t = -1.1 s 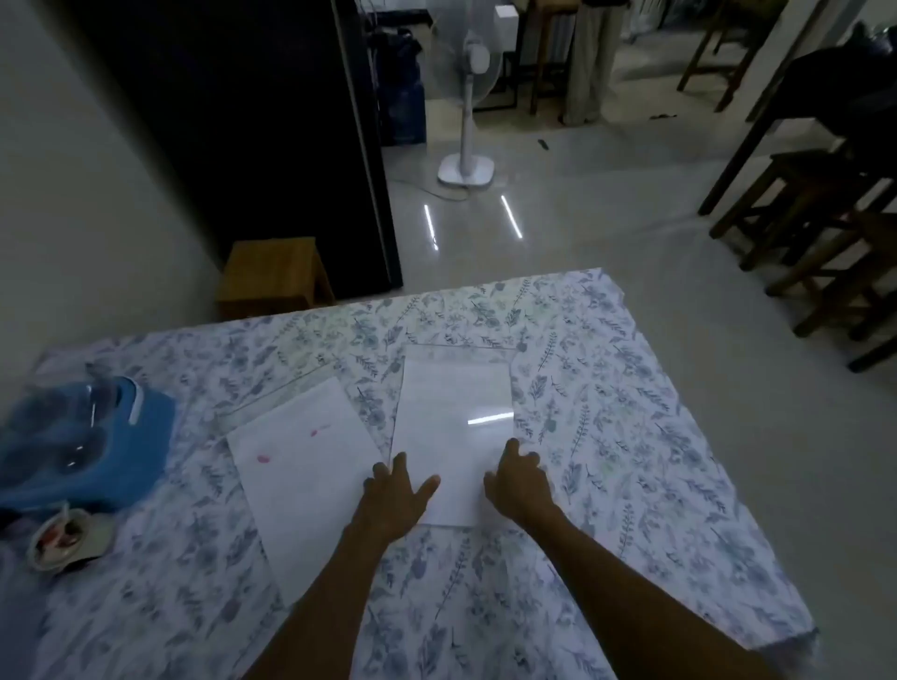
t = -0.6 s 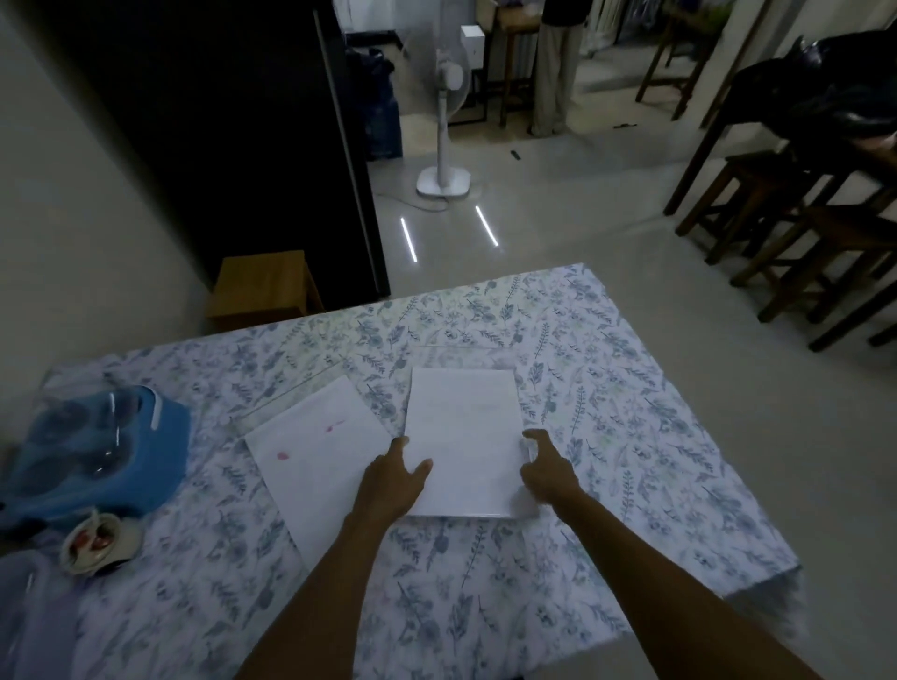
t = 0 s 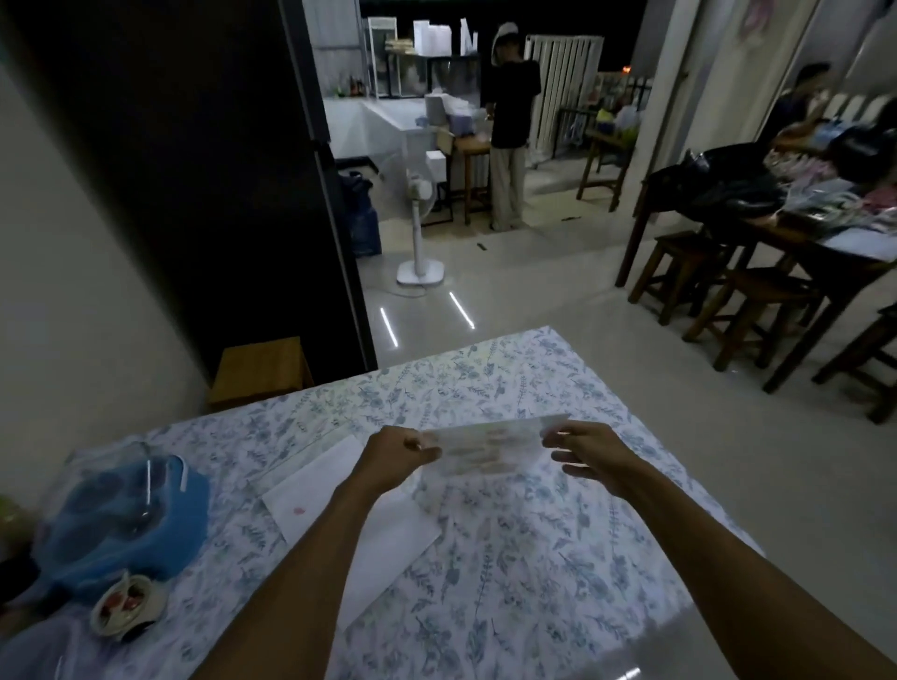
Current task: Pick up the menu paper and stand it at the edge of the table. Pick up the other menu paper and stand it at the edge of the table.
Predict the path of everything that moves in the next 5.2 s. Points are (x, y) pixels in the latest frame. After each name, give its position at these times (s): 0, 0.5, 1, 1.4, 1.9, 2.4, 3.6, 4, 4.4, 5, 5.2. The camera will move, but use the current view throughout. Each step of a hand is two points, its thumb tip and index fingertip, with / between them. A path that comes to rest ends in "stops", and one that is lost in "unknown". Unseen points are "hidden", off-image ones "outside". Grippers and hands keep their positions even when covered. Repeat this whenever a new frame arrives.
Thai food menu in clear stand: (491, 446) (479, 421) (485, 393) (521, 339) (522, 307) (519, 296) stops
Chinese food menu in clear stand: (350, 522) (350, 522) (350, 522) (350, 522) (350, 522) (350, 522) (350, 522) (350, 522) (350, 522) (348, 519) (335, 483)
left hand: (440, 451)/(426, 463) (441, 428)/(431, 421) (455, 438)/(456, 435) (499, 377)/(494, 378) (503, 342)/(499, 343) (505, 330)/(499, 332) (498, 330)/(474, 335) (432, 408)/(403, 415) (357, 527)/(319, 534) (299, 514)/(284, 514) (263, 496)/(278, 493)
right hand: (553, 436)/(544, 436) (524, 433)/(525, 433) (531, 412)/(535, 431) (562, 369)/(561, 371) (560, 329)/(558, 331) (557, 320)/(555, 321) (546, 338)/(553, 335) (473, 397)/(476, 389) (410, 494)/(414, 478) (414, 462)/(399, 454) (391, 422)/(376, 427)

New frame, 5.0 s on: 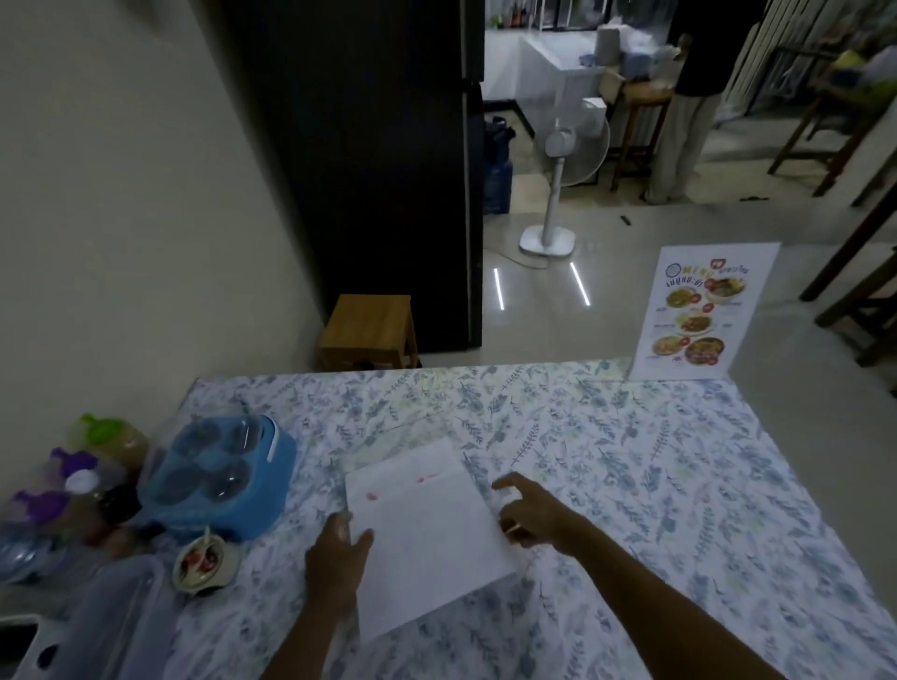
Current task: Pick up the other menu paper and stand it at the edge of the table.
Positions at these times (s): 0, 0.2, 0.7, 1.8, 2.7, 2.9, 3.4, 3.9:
Chinese food menu in clear stand: (422, 530) (413, 490) (388, 419) (358, 355) (238, 350) (229, 348) (220, 344) (217, 343)
left hand: (371, 532)/(356, 522) (338, 503)/(352, 505) (328, 428)/(325, 447) (304, 373)/(292, 365) (183, 363)/(166, 362) (175, 361)/(163, 365) (172, 371)/(157, 359) (173, 367)/(157, 359)
right hand: (509, 514)/(493, 496) (493, 463)/(473, 462) (445, 378)/(442, 378) (407, 370)/(405, 369) (274, 357)/(274, 362) (264, 356)/(267, 360) (252, 348)/(256, 352) (252, 348)/(253, 351)

